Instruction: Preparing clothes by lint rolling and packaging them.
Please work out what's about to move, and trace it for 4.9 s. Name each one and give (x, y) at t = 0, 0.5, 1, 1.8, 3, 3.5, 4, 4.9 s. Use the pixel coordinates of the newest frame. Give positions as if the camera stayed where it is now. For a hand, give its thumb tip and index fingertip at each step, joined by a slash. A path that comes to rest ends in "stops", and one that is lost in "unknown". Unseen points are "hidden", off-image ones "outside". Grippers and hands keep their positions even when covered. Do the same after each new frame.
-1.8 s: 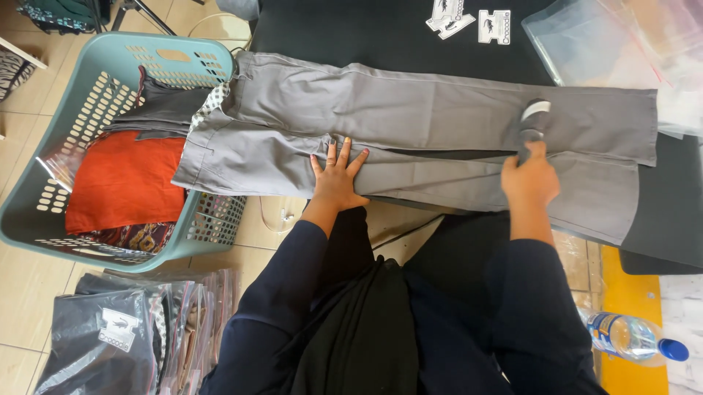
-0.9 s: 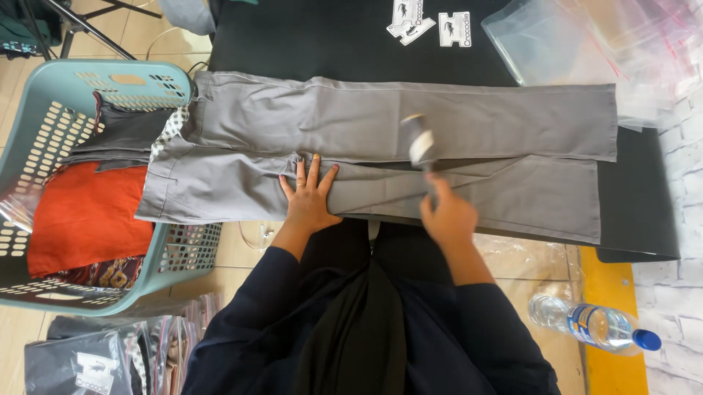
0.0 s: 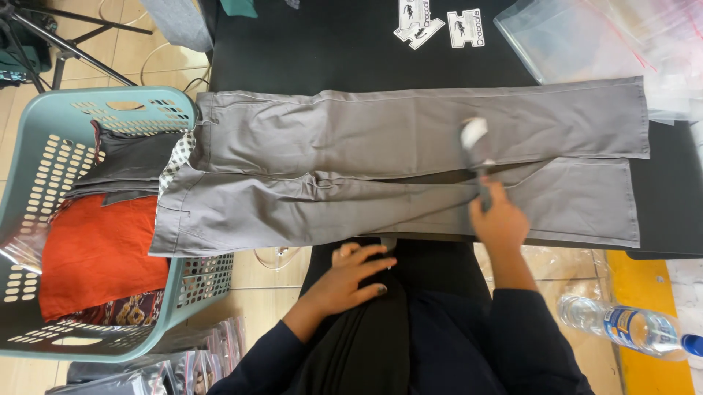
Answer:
lint roller: (476, 149) (412, 175) (540, 148) (404, 163) (664, 122) (652, 106) (641, 95) (548, 107)
grey trousers: (390, 169) (390, 169) (390, 169) (390, 169) (390, 169) (384, 171) (385, 173) (365, 121)
left hand: (383, 286)/(393, 266) (393, 267)/(397, 284) (412, 344)/(419, 332) (352, 273)/(357, 259) (317, 160)/(317, 143) (310, 105)/(303, 98) (297, 105)/(294, 102) (303, 104)/(288, 70)
right hand: (481, 200)/(486, 189) (441, 216)/(441, 202) (521, 192)/(531, 180) (434, 211)/(434, 195) (620, 171)/(622, 184) (617, 153)/(625, 164) (624, 157)/(635, 152) (568, 148)/(582, 144)

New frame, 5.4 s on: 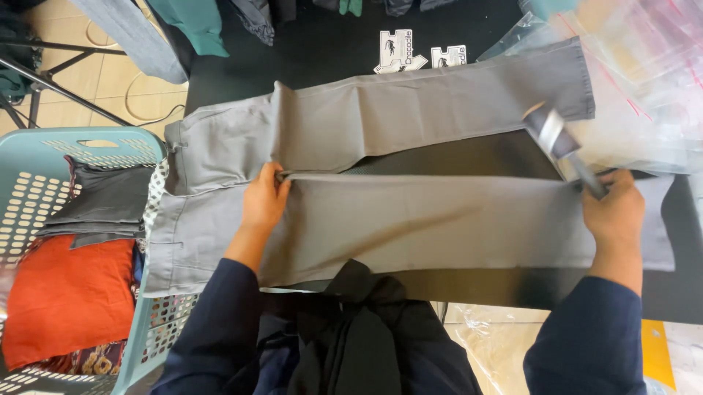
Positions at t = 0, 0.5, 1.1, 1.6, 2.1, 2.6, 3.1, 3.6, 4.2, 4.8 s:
lint roller: (558, 140) (377, 221) (368, 228) (407, 198) (535, 188) (538, 185) (416, 196) (344, 229) (462, 178) (491, 185)
left hand: (287, 183)/(280, 171) (314, 220)/(305, 188) (290, 223)/(277, 196) (278, 231)/(261, 205) unknown
right hand: (583, 193)/(596, 188) (414, 265)/(410, 254) (402, 268)/(401, 258) (433, 258)/(433, 244) (507, 229)/(519, 219) (518, 232)/(528, 222) (431, 247)/(435, 236) (383, 268)/(385, 257) (467, 237)/(475, 226) (483, 245)/(494, 231)

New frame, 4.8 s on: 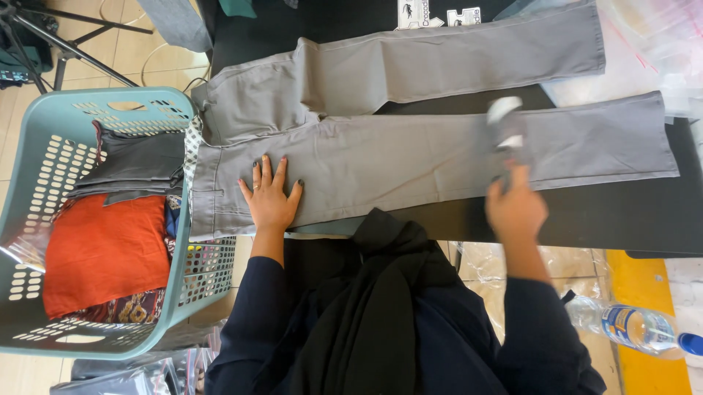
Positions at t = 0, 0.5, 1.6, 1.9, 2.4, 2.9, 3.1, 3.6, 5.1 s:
lint roller: (506, 132) (624, 177) (432, 183) (625, 171) (571, 162) (427, 200) (597, 165) (446, 182) (530, 154)
left hand: (298, 182)/(283, 159) (290, 176)/(269, 156) (288, 179)/(269, 157) (289, 179)/(268, 157) (288, 180)/(268, 159) (287, 181)/(268, 160) (288, 181)/(269, 160) (286, 180)/(268, 159) (282, 187)/(268, 167)
right hand: (499, 190)/(509, 177) (588, 212)/(602, 203) (455, 234)/(458, 223) (592, 212)/(607, 202) (559, 216)/(572, 207) (463, 247)/(463, 232) (576, 213)/(589, 205) (476, 235)/(479, 224) (530, 212)/(541, 207)

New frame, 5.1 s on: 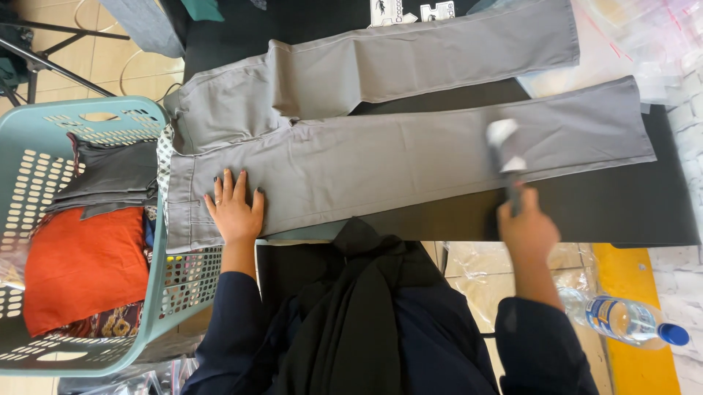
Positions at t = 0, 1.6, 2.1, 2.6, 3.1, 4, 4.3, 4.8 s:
lint roller: (507, 150) hidden (418, 163) (439, 151) (543, 123) (687, 102) (587, 125) (604, 168)
grey trousers: (367, 125) (343, 206) (358, 151) (358, 151) (360, 183) (387, 181) (388, 181) (382, 181)
left hand: (259, 193)/(244, 173) (123, 154)/(136, 147) (283, 166)/(262, 147) (276, 185)/(256, 165) stops

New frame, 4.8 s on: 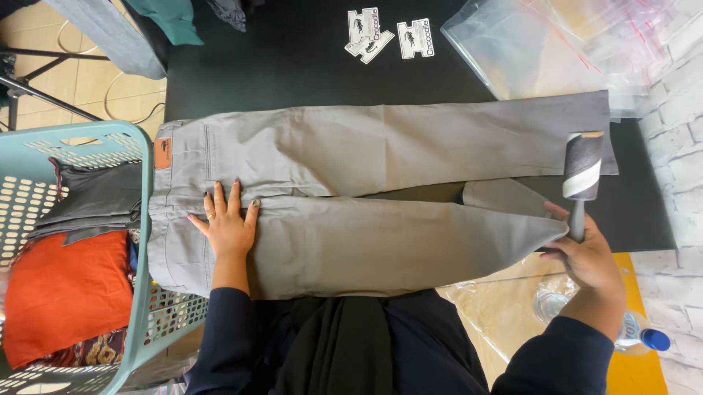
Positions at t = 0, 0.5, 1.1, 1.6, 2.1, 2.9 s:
lint roller: (581, 173) (454, 174) (323, 174) (433, 111) (531, 116) (419, 121)
left hand: (256, 202)/(235, 182) (258, 202)/(236, 182) (250, 201)/(234, 185) (281, 172)/(261, 161) (301, 175)/(274, 150) (296, 175)/(272, 152)
right hand: (548, 234)/(551, 213) (665, 219)/(661, 213) (359, 208)/(350, 193) (433, 162)/(436, 148) (511, 153)/(520, 140) (429, 171)/(431, 157)

